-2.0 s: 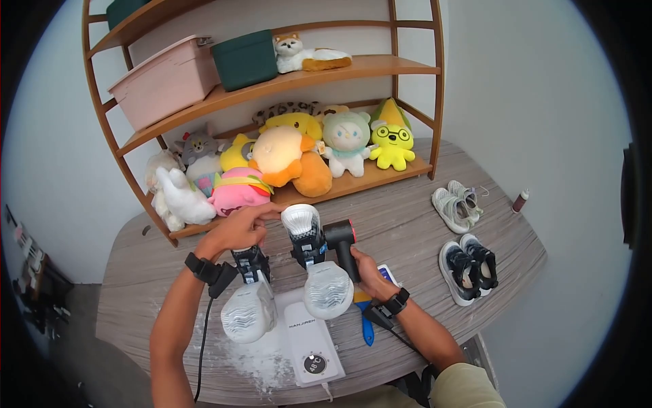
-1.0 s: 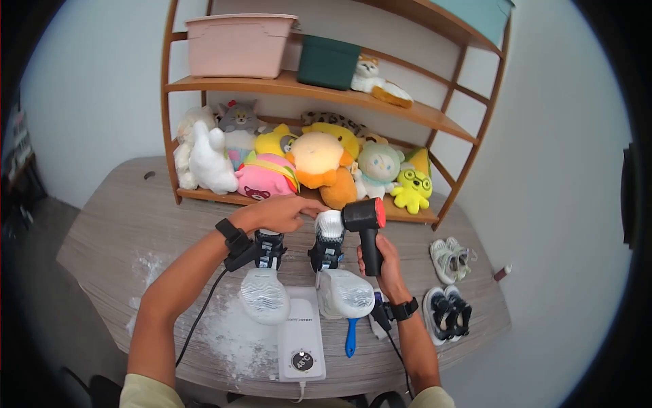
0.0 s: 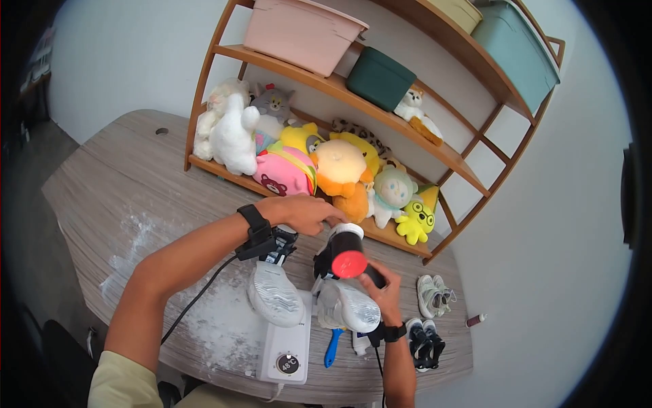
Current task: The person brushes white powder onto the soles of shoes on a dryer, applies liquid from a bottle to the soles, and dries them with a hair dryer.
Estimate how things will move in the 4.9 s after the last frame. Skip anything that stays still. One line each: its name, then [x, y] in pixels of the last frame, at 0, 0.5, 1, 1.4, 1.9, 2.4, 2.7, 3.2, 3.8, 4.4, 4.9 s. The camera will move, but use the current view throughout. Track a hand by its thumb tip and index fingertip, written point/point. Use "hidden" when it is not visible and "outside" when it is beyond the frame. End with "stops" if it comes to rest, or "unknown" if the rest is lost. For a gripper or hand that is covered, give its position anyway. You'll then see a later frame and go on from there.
black hair dryer with red cap: [351, 257] [361, 249] [371, 241] [376, 253] [362, 267] [352, 273] [352, 277] [344, 281] [409, 277] [393, 335] [387, 336]
left hand: [313, 227]/[343, 221] [312, 227]/[343, 221] [315, 225]/[349, 220] [313, 224]/[344, 221] [312, 223]/[343, 221] [317, 224]/[344, 220] [317, 225]/[344, 220] [324, 220]/[357, 215] [337, 340]/[375, 323] [311, 335]/[356, 317] [308, 334]/[355, 316]

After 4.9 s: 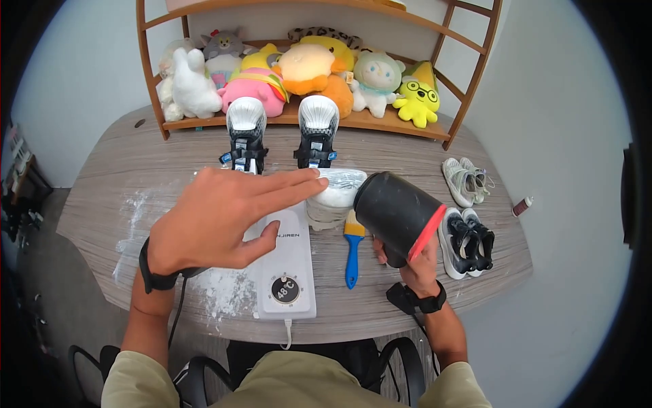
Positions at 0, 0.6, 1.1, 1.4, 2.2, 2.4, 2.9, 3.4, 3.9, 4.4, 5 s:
black hair dryer with red cap: [398, 219] [402, 281] [353, 283] [413, 259] [391, 196] [392, 191] [377, 201] [375, 197] [386, 194] [390, 195] [414, 197]
left hand: [259, 226]/[315, 181] [253, 222]/[303, 183] [249, 222]/[295, 184] [248, 219]/[299, 183] [256, 224]/[311, 187] [253, 227]/[313, 185] [256, 230]/[306, 183] [255, 232]/[304, 183] [253, 234]/[300, 182] [255, 235]/[301, 184] [258, 232]/[312, 187]
right hand: [411, 253]/[388, 219] [366, 257]/[373, 240] [349, 277]/[360, 241] [385, 267]/[384, 243] [415, 214]/[377, 218] [409, 206]/[375, 214] [390, 210]/[370, 223] [387, 203]/[370, 216] [399, 203]/[384, 222] [406, 204]/[386, 223] [434, 205]/[413, 236]

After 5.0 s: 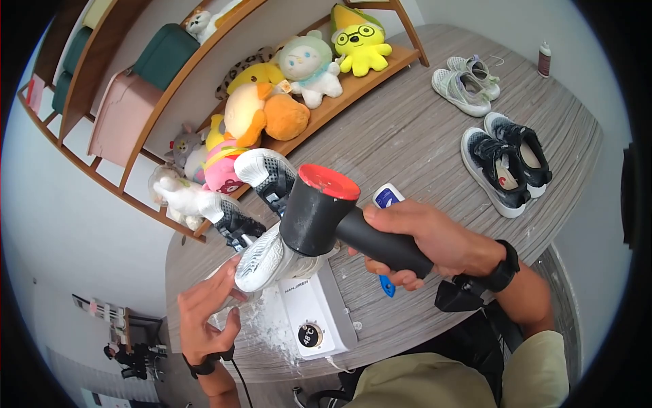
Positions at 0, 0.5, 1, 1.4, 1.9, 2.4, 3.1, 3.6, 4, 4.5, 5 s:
black hair dryer with red cap: [330, 216] [312, 284] [337, 216] [314, 263] [316, 253] [345, 212] [341, 212] [343, 227] [328, 259] [279, 320] [328, 242]
left hand: [231, 316]/[237, 269] [231, 316]/[237, 268] [231, 316]/[238, 267] [231, 315]/[237, 268] [231, 316]/[236, 266] [230, 315]/[235, 267] [232, 314]/[235, 268] [238, 313]/[236, 268] [234, 310]/[233, 269] [229, 311]/[229, 271] [226, 312]/[224, 275]
right hand: [367, 205]/[363, 256] [360, 295]/[343, 294] [369, 221]/[342, 251] [357, 282]/[328, 288] [359, 270]/[330, 285] [365, 213]/[347, 241] [364, 213]/[344, 245] [372, 231]/[341, 264] [360, 279]/[328, 286] [301, 344]/[298, 310] [350, 278]/[330, 269]

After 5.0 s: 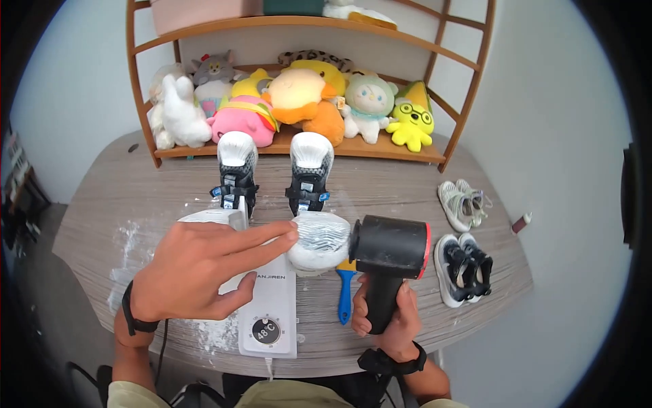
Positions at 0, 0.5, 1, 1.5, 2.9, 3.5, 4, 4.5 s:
black hair dryer with red cap: [389, 257] [331, 307] [391, 298] [343, 312] [305, 314] [374, 238] [368, 242] [375, 245]
left hand: [238, 276]/[288, 237] [227, 277]/[280, 238] [229, 280]/[275, 239] [228, 281]/[276, 240] [229, 278]/[297, 237] [231, 284]/[293, 236] [232, 286]/[296, 241] [232, 286]/[284, 238]
right hand: [409, 289]/[362, 279] [336, 341]/[338, 314] [367, 338]/[379, 293] [348, 332]/[358, 297] [333, 332]/[343, 290] [393, 250]/[365, 267] [384, 255]/[353, 269] [393, 260]/[364, 268]

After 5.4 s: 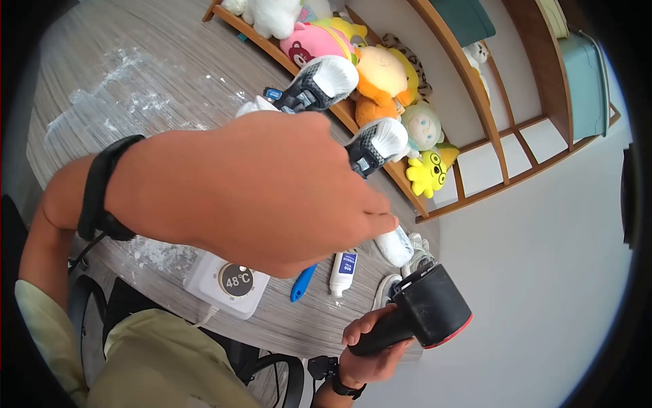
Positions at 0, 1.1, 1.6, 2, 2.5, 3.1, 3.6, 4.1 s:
black hair dryer with red cap: [423, 311] [365, 279] [147, 208] [204, 194] [261, 231] [191, 178] [275, 236] [188, 113]
left hand: [296, 224]/[362, 217] [293, 347]/[317, 294] [115, 278]/[161, 246] [143, 271]/[188, 209] [221, 287]/[228, 252] [146, 258]/[188, 183] [242, 297]/[240, 229] [121, 117]/[189, 161]
right hand: [417, 342]/[391, 301] [281, 338]/[331, 281] [361, 290]/[371, 243] [341, 233]/[371, 146] [362, 246]/[397, 167] [351, 255]/[396, 167] [355, 250]/[408, 162] [360, 236]/[377, 146]

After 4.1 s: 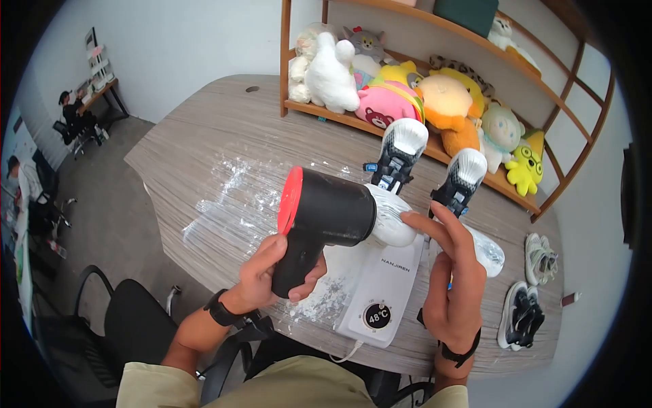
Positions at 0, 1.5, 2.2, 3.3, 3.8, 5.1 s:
black hair dryer with red cap: [319, 217] [327, 189] [329, 190] [326, 189] [315, 187] [319, 191]
left hand: [278, 231]/[328, 243] [309, 189]/[325, 215] [308, 189]/[327, 217] [306, 187]/[325, 215] [292, 182]/[312, 218] [287, 197]/[319, 225]
right hand: [447, 263]/[435, 205] [437, 255]/[429, 222] [434, 250]/[426, 223] [426, 246]/[424, 221] [422, 245]/[423, 220] [419, 249]/[421, 221]

